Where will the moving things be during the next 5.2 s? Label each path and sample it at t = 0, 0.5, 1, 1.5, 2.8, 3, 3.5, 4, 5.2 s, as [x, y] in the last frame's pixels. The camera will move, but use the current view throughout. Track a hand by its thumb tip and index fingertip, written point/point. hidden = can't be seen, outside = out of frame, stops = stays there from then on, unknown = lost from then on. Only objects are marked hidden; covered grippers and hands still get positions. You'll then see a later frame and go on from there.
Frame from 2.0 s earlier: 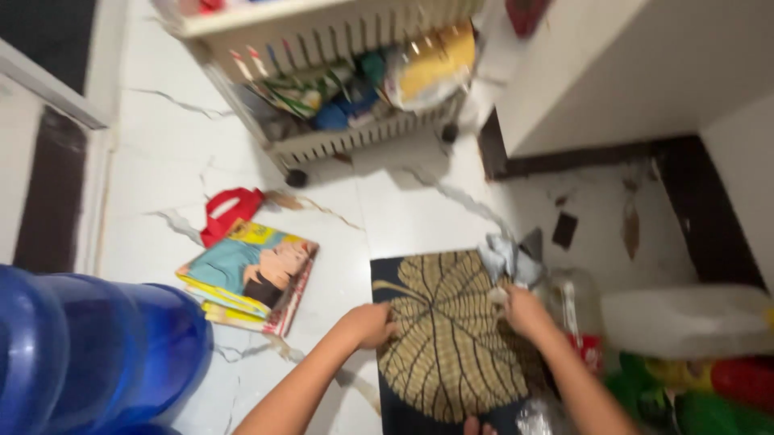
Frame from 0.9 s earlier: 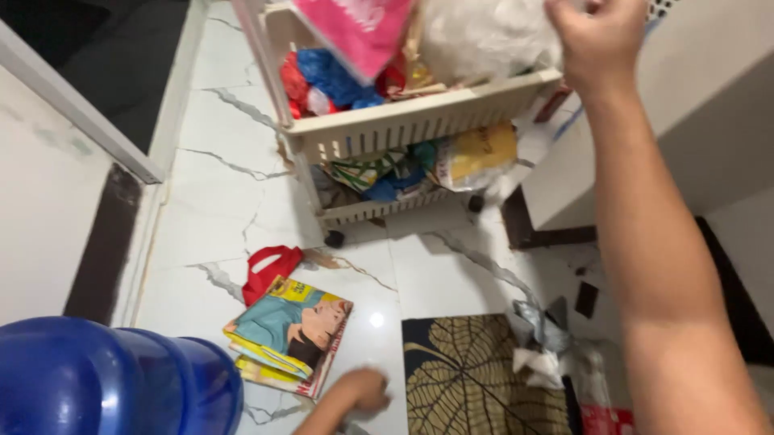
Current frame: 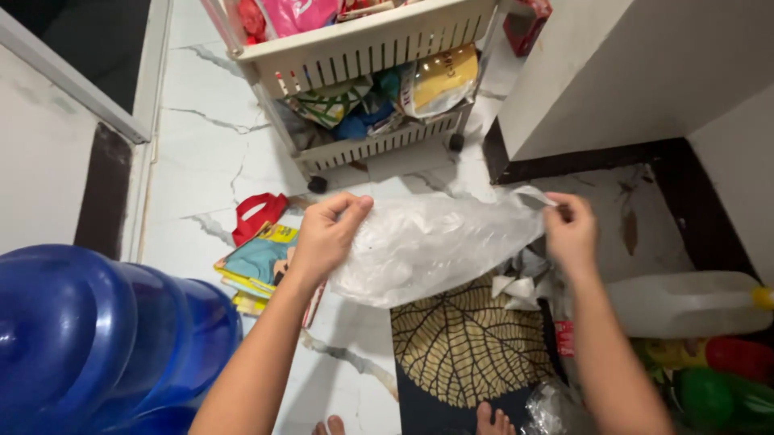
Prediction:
translucent plastic carrier bag: [429, 245] [399, 261] [408, 262] [364, 272] [427, 269] [421, 254] [425, 227] [452, 273] [412, 249]
left hand: [369, 204]/[369, 214] [374, 221]/[375, 219] [355, 215]/[369, 220] [312, 210]/[321, 218] [312, 237]/[313, 225] [328, 227]/[330, 211] [381, 209]/[364, 174] [423, 281]/[409, 227] [386, 256]/[371, 225]
right hand: [548, 209]/[551, 194] [421, 265]/[410, 269] [450, 268]/[438, 265] [521, 368]/[519, 348] [546, 227]/[546, 227] [533, 239]/[536, 219] [470, 237]/[470, 226] [519, 235]/[523, 227] [472, 226]/[470, 217]

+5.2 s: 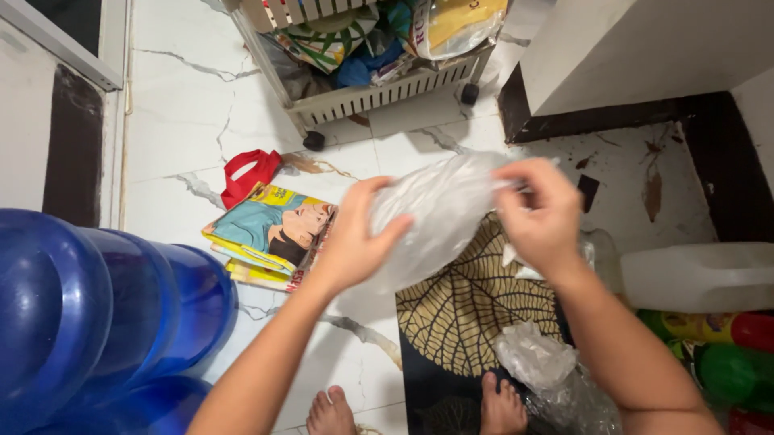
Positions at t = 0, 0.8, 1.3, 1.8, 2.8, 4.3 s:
translucent plastic carrier bag: [433, 215] [461, 209] [419, 212] [412, 224] [383, 242] [362, 239]
left hand: [404, 223]/[386, 190] [336, 237]/[336, 235] [294, 202]/[298, 196] [286, 233]/[299, 199] [425, 259]/[427, 227] [318, 193]/[318, 184]
right hand: [501, 187]/[500, 177] [595, 169]/[593, 169] [556, 196]/[549, 192] [541, 224]/[515, 215] [444, 262]/[445, 258] [459, 290]/[448, 267]

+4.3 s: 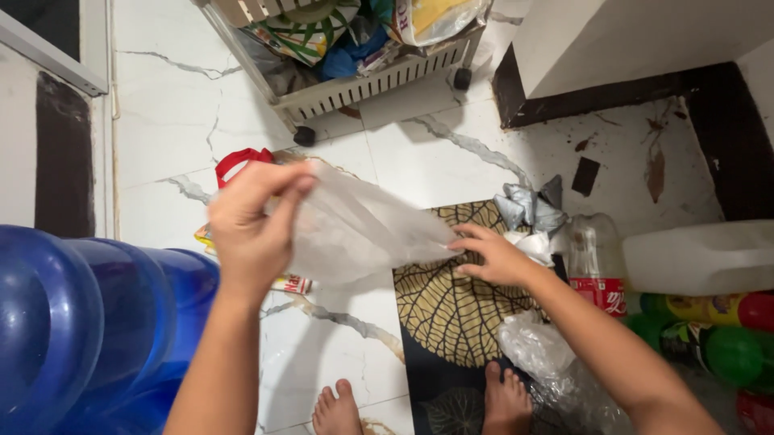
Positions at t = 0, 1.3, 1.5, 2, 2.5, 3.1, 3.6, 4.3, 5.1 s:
translucent plastic carrier bag: [360, 227] [419, 235] [411, 245] [415, 251] [401, 244] [399, 234] [395, 235] [387, 237] [376, 240]
left hand: [310, 183]/[309, 173] [288, 205]/[293, 210] [292, 226]/[293, 224] [338, 296]/[331, 285] [352, 265]/[352, 259] [389, 259]/[395, 262] [405, 275]/[410, 271] [413, 275]/[413, 264] [404, 261]/[406, 258]
right hand: [463, 276]/[450, 253] [495, 187]/[497, 171] [482, 194]/[491, 175] [393, 307]/[391, 278] [416, 252]/[413, 243] [407, 257]/[409, 246] [430, 246]/[435, 237] [423, 262]/[425, 263] [438, 247]/[439, 257]

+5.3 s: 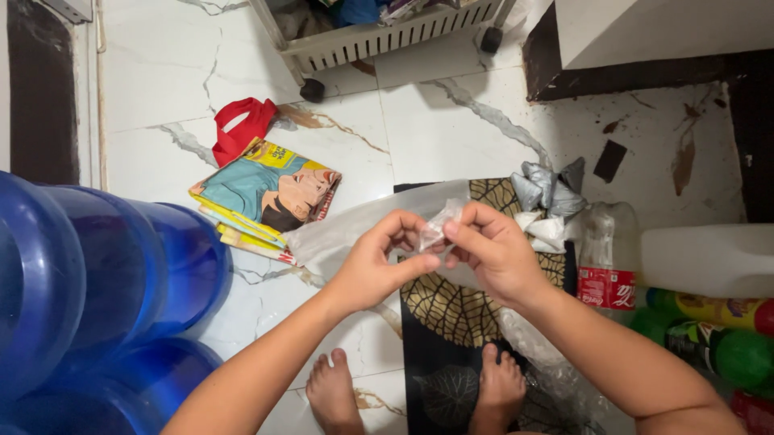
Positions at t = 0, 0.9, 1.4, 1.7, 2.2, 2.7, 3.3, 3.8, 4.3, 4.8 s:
translucent plastic carrier bag: [389, 221] [409, 229] [410, 198] [436, 219] [418, 225] [418, 220] [409, 234] [401, 234] [398, 233] [405, 231]
left hand: [429, 255]/[429, 236] [355, 215]/[365, 207] [260, 217]/[257, 204] [308, 263]/[304, 257] [333, 264]/[331, 262] [339, 262]/[334, 258] [304, 285]/[300, 269] [469, 267]/[474, 238] [440, 237]/[450, 213] [494, 206]/[502, 185]
right hand: [456, 225]/[455, 233] [442, 292]/[468, 266] [528, 208]/[536, 205] [540, 265]/[550, 262] [463, 273]/[461, 257] [341, 254]/[347, 254] [470, 263]/[478, 236] [469, 264]/[484, 230] [461, 262]/[483, 232] [469, 261]/[491, 236]

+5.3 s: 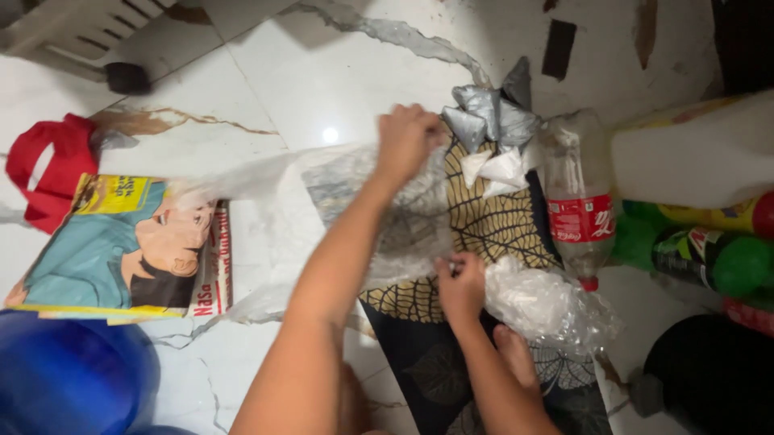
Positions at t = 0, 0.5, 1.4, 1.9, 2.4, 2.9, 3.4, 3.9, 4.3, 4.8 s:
translucent plastic carrier bag: [339, 224] [328, 236] [322, 237] [323, 228] [339, 225] [329, 236] stops
left hand: [442, 140]/[439, 127] [384, 206]/[383, 172] [220, 232]/[197, 201] [390, 271]/[373, 236] [342, 286]/[326, 256] [236, 326]/[229, 300] [224, 324]/[199, 312] [230, 315]/[204, 292] [222, 323]/[215, 304] [218, 330]/[213, 335]
right hand: [440, 261]/[456, 259] [402, 188]/[404, 156] [393, 189]/[398, 150] [413, 250]/[415, 220] [409, 262]/[416, 227] stops

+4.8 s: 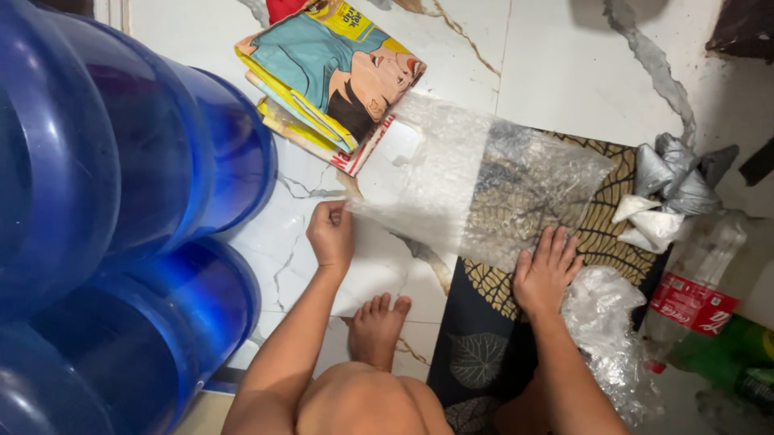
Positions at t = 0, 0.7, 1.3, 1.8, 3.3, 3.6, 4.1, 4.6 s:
translucent plastic carrier bag: [481, 187] [479, 189] [480, 185] [479, 186] [496, 192] [497, 197] [504, 192] [499, 201]
left hand: [346, 206]/[340, 207] [343, 199]/[336, 190] [347, 204]/[346, 208] [342, 198]/[348, 199] [416, 244]/[427, 227] [409, 244]/[420, 232] [417, 237]/[432, 225] [424, 242]/[429, 230]

